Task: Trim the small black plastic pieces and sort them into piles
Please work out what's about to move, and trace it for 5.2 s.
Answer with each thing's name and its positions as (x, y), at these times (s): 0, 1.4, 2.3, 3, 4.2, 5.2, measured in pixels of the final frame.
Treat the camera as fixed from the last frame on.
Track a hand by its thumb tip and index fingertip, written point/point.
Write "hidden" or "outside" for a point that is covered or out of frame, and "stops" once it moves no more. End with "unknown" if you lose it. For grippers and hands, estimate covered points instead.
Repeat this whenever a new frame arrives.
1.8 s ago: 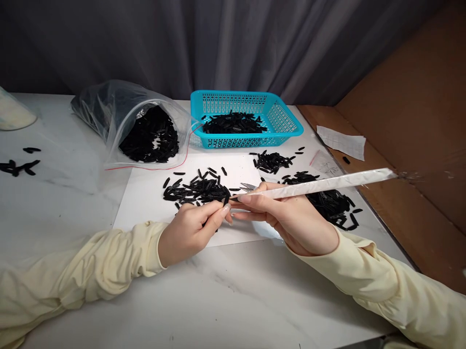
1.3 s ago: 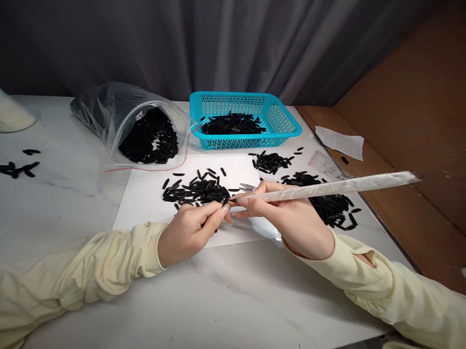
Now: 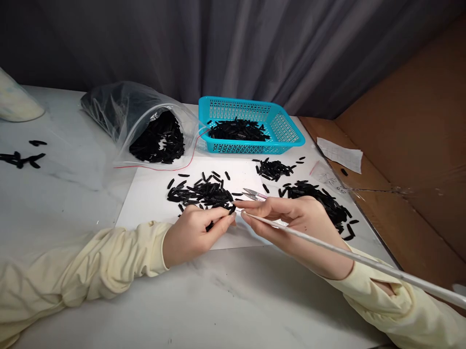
long white file in clear sleeve: (353, 256) (360, 204) (337, 279) (314, 245) (248, 210) hidden
small black plastic piece: (232, 210) (234, 209) (233, 213) (234, 172) hidden (225, 205)
left hand: (230, 217)/(227, 233) (233, 216)/(221, 239) (232, 218)/(216, 238) (236, 175)/(237, 191) (225, 200)/(236, 198) (225, 208)/(215, 223)
right hand: (247, 218)/(249, 231) (250, 205)/(274, 217) (252, 226)/(241, 223) (273, 194)/(262, 188) (202, 235)/(212, 229) (230, 208)/(227, 224)

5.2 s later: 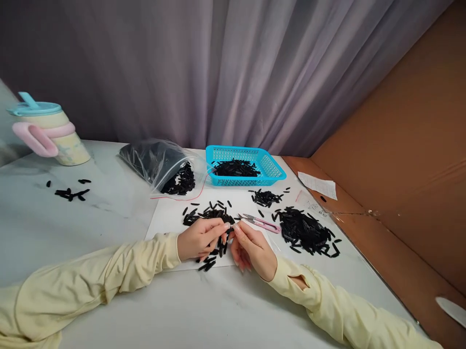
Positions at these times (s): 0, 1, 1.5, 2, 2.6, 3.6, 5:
left hand: (231, 226)/(223, 240) (228, 225)/(214, 235) (228, 224)/(215, 233) (222, 216)/(212, 228) (229, 227)/(227, 229) (225, 231)/(233, 222) (224, 223)/(225, 228)
right hand: (234, 226)/(232, 241) (234, 228)/(232, 236) (233, 225)/(228, 229) (237, 223)/(235, 224) (235, 231)/(236, 223) (237, 230)/(241, 222) (238, 232)/(239, 218)

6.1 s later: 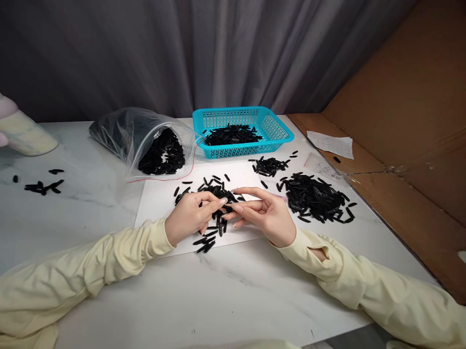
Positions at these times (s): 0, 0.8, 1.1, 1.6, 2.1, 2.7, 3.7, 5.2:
small black plastic piece: (228, 204) (229, 201) (229, 203) (229, 202) (226, 204) (225, 189) hidden (227, 202)
left hand: (226, 200)/(219, 212) (224, 202)/(219, 212) (223, 202)/(222, 211) (223, 202)/(225, 204) (220, 200)/(226, 203) (213, 190)/(227, 193) (208, 178)/(227, 184) (227, 201)/(234, 202)
right hand: (233, 206)/(233, 193) (233, 201)/(235, 197) (230, 206)/(230, 211) (232, 206)/(231, 205) (234, 207)/(230, 202) (237, 194)/(232, 188) (204, 205)/(212, 202) (225, 211)/(233, 222)

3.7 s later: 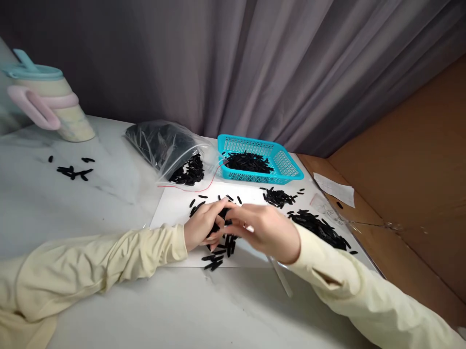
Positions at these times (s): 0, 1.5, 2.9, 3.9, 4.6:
small black plastic piece: hidden (242, 225) (248, 234) stops
left hand: (229, 199)/(241, 208) (242, 224)/(246, 226) (243, 231)/(241, 237) stops
right hand: (224, 224)/(229, 223) (241, 234)/(244, 246) (254, 237)/(254, 243) (253, 240)/(247, 240) (256, 231)/(252, 238)

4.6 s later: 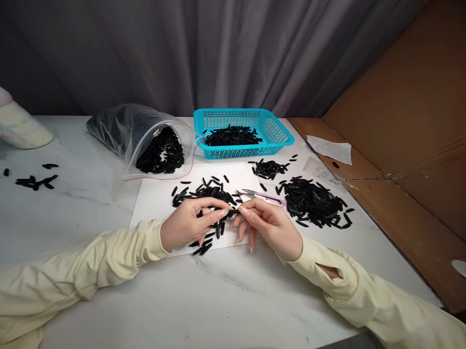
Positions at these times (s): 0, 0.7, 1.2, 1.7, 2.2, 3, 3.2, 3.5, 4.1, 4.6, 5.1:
small black plastic piece: (233, 211) (235, 212) (234, 212) (231, 213) (239, 127) hidden hidden hidden hidden hidden hidden
left hand: (226, 213)/(230, 214) (227, 214)/(229, 217) (228, 217)/(227, 218) (226, 216)/(226, 214) (213, 187)/(224, 196) (220, 196)/(233, 201) (219, 196)/(232, 202) (215, 186)/(225, 198) (215, 183)/(223, 199) (230, 215)/(228, 217) (228, 220)/(227, 225)
right hand: (240, 208)/(239, 215) (242, 207)/(243, 219) (242, 208)/(243, 218) (239, 215)/(243, 217) (243, 137)/(235, 129) (131, 135)/(128, 122) (71, 99)/(89, 105) (92, 96)/(84, 90) (208, 203)/(216, 200) (234, 231)/(244, 235) (237, 227)/(236, 223)

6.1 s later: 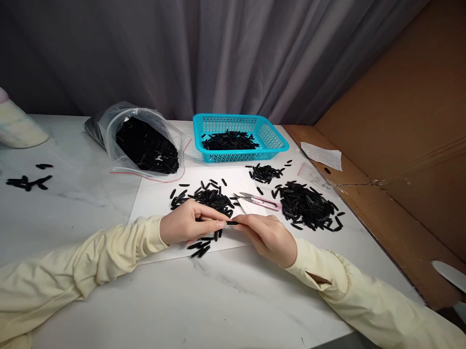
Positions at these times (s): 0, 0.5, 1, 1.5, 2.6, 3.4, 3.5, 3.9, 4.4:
small black plastic piece: (232, 223) (232, 223) (232, 224) (232, 222) (229, 144) hidden hidden hidden hidden
small black plastic piece: hidden hidden hidden hidden hidden (225, 204) (230, 205) (229, 214) (229, 217)
handful of black plastic pieces: (202, 219) (201, 223) (202, 225) (204, 225) (189, 216) hidden hidden hidden hidden
left hand: (223, 225)/(230, 225) (223, 226)/(231, 223) (225, 225)/(232, 222) (225, 225)/(232, 222) (209, 181)/(223, 197) (223, 199)/(218, 216) (226, 203)/(217, 223) (223, 199)/(217, 221) (229, 214)/(222, 216)
right hand: (239, 225)/(234, 224) (241, 224)/(238, 227) (243, 223)/(239, 231) (245, 223)/(243, 233) (229, 158)/(222, 156) (233, 210)/(233, 215) (235, 211)/(236, 218) (237, 211)/(236, 211) (233, 226)/(231, 218)

